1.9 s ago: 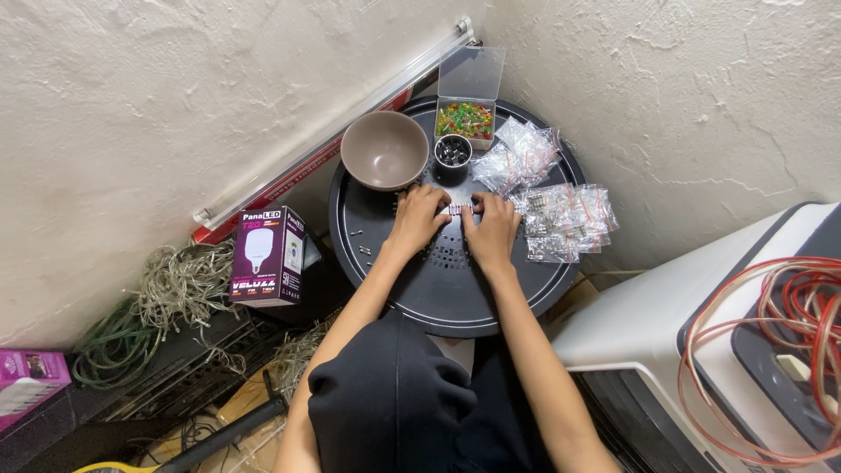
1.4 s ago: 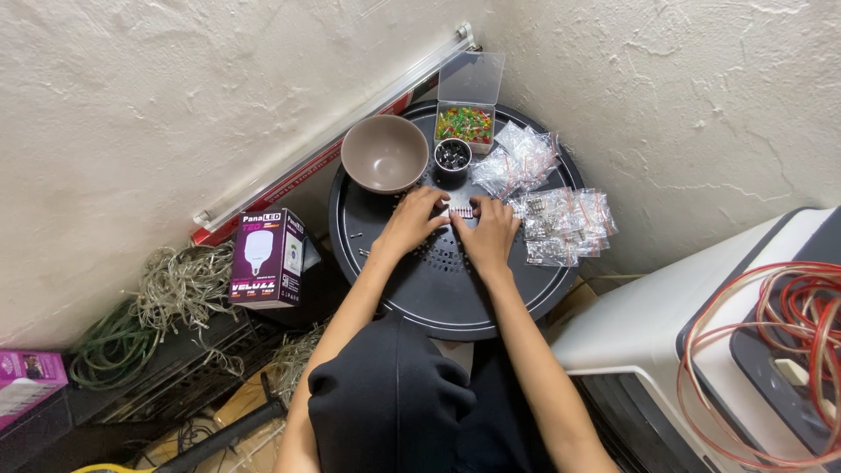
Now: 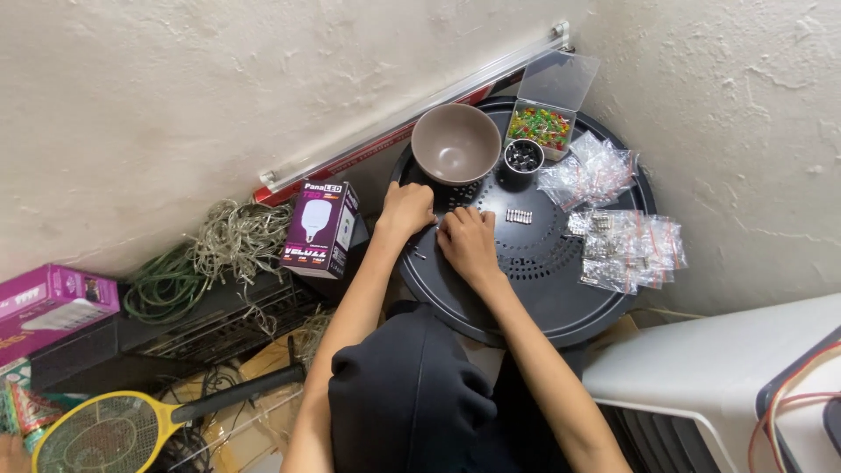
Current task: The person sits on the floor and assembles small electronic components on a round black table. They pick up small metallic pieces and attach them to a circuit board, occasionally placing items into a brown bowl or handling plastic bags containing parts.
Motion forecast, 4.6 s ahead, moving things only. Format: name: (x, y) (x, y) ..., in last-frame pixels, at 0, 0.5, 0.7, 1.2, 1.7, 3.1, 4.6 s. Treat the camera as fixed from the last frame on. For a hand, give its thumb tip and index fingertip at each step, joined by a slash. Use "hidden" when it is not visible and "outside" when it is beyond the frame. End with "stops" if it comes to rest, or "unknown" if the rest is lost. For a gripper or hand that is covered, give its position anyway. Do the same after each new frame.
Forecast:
row of small metallic fuses: (519, 217) (519, 217) (519, 217) (523, 220) (528, 221) hidden (550, 241)
small clear zip bag: hidden hidden hidden hidden hidden (575, 200) (535, 215)
single small metallic fuse: (438, 221) (504, 222) (510, 221) hidden hidden hidden hidden
left hand: (430, 217)/(425, 215) (501, 223)/(491, 216) (503, 219)/(493, 220) (510, 228)/(507, 218) (511, 229)/(507, 220) (553, 224)/(555, 198) (519, 214)/(528, 195)
right hand: (440, 229)/(446, 232) (521, 214)/(527, 220) (546, 224)/(550, 219) (539, 233)/(542, 215) (541, 233)/(542, 215) (577, 220)/(587, 192) (556, 210)/(564, 214)

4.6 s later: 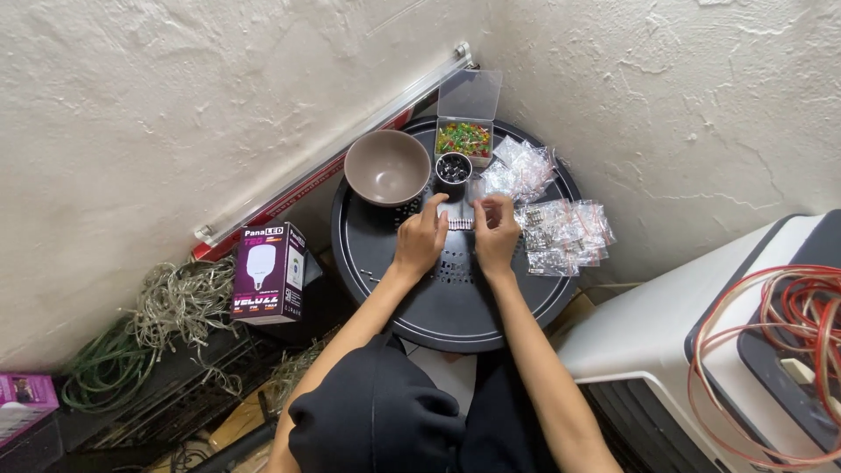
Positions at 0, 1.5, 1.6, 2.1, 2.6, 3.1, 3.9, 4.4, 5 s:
small clear zip bag: (457, 210) (442, 221) (441, 221) (441, 226) (439, 218) (444, 219) (443, 221) (445, 222) (437, 214)
left hand: (443, 212)/(446, 193) (441, 221)/(438, 220) (441, 222)/(436, 221) (444, 220)/(437, 219) (430, 211)/(430, 207) (457, 231)/(445, 201) (455, 232)/(444, 198) (456, 235)/(445, 202) (449, 223)/(440, 197)
right hand: (475, 201)/(483, 203) (444, 220)/(446, 223) (440, 223)/(445, 225) (438, 231)/(441, 230) (451, 219)/(455, 221) (462, 219)/(453, 216) (462, 220)/(442, 219) (471, 217)/(449, 219) (480, 214)/(476, 203)

